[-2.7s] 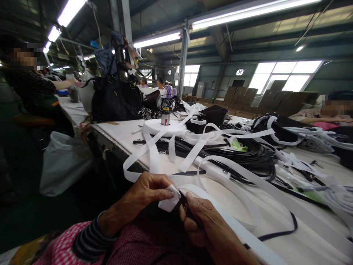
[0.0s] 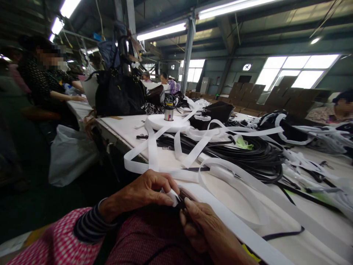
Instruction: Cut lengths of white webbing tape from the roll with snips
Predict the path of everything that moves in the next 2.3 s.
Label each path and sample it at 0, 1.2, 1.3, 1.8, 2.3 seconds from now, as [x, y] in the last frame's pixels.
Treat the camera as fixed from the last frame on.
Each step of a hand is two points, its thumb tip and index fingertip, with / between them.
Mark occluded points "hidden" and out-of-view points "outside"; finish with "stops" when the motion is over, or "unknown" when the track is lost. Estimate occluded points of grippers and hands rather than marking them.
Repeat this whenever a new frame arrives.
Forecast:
black thread snips: [183, 202] [189, 194] [216, 202] [254, 178] [257, 104]
white webbing tape running off a roll: [135, 153] [137, 151] [137, 152] [169, 147] [190, 143]
length of white webbing tape: [232, 219] [251, 224] [299, 219] [239, 190] [254, 100]
left hand: [174, 206]/[176, 203] [180, 198]/[178, 201] [175, 172]/[171, 178] [175, 129]/[172, 130] [197, 145]/[191, 151]
right hand: [185, 197]/[182, 223] [193, 192]/[190, 207] [206, 207]/[210, 183] [257, 184]/[259, 185] [252, 107]/[256, 110]

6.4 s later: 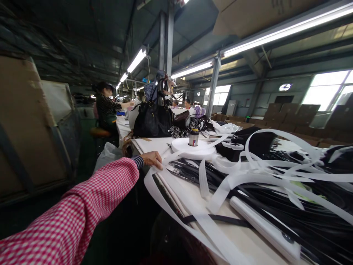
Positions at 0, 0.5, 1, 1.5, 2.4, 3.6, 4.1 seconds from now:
black thread snips: hidden hidden hidden [260, 237] [236, 221] [229, 217] [229, 210]
white webbing tape running off a roll: [163, 163] [174, 159] [215, 174] [231, 186] [187, 166] stops
left hand: [164, 167]/[158, 167] [172, 159]/[168, 160] [212, 171]/[203, 173] [241, 187]/[228, 190] [231, 190]/[222, 194] [231, 196]/[221, 203] [235, 201]/[221, 207]

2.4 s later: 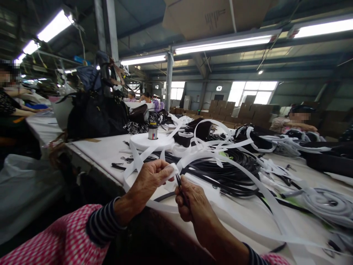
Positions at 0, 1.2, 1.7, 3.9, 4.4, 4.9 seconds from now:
black thread snips: [181, 188] [178, 187] [176, 182] [249, 139] [235, 133] [231, 141]
white webbing tape running off a roll: [141, 158] [140, 160] [139, 161] [125, 161] [131, 159] [132, 164]
length of white webbing tape: hidden hidden hidden [236, 132] [210, 139] [235, 142]
left hand: [177, 167]/[173, 173] [177, 172]/[172, 180] [180, 174]/[172, 183] [159, 179]/[153, 186] [173, 172]/[169, 179] [171, 172]/[170, 175]
right hand: [180, 169]/[176, 192] [177, 170]/[174, 191] [177, 169]/[174, 190] [243, 143]/[247, 140] [229, 136]/[231, 140] [228, 147]/[228, 151]

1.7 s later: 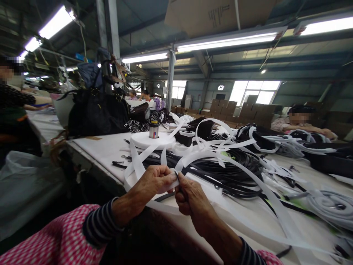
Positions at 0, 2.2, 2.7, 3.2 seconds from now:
black thread snips: [179, 182] [253, 139] [238, 132] [234, 141]
white webbing tape running off a roll: [141, 159] [126, 159] [132, 157] [133, 162]
length of white webbing tape: hidden [239, 132] [213, 138] [238, 142]
left hand: [182, 173]/[174, 183] [160, 178]/[154, 185] [174, 171]/[171, 178] [173, 171]/[171, 175]
right hand: [179, 168]/[176, 189] [247, 143]/[251, 140] [232, 136]/[233, 140] [231, 147]/[230, 151]

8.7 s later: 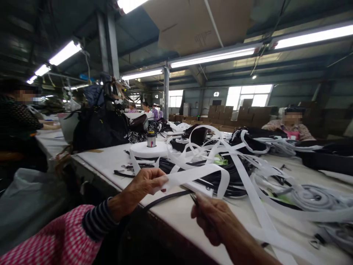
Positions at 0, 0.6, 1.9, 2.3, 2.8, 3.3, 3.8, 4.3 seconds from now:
black thread snips: hidden [178, 202] [174, 196] [175, 197] [175, 196] [176, 190] [178, 190] [210, 179]
white webbing tape running off a roll: [171, 179] [136, 175] [133, 173] [132, 174] [134, 173] [136, 171] [138, 171] [139, 169]
left hand: [171, 177]/[167, 183] [174, 185]/[171, 192] [174, 184]/[170, 191] [174, 183]/[170, 190] [173, 185]/[170, 192] [175, 182]/[172, 187] [179, 184]/[175, 190] [176, 180]/[172, 187]

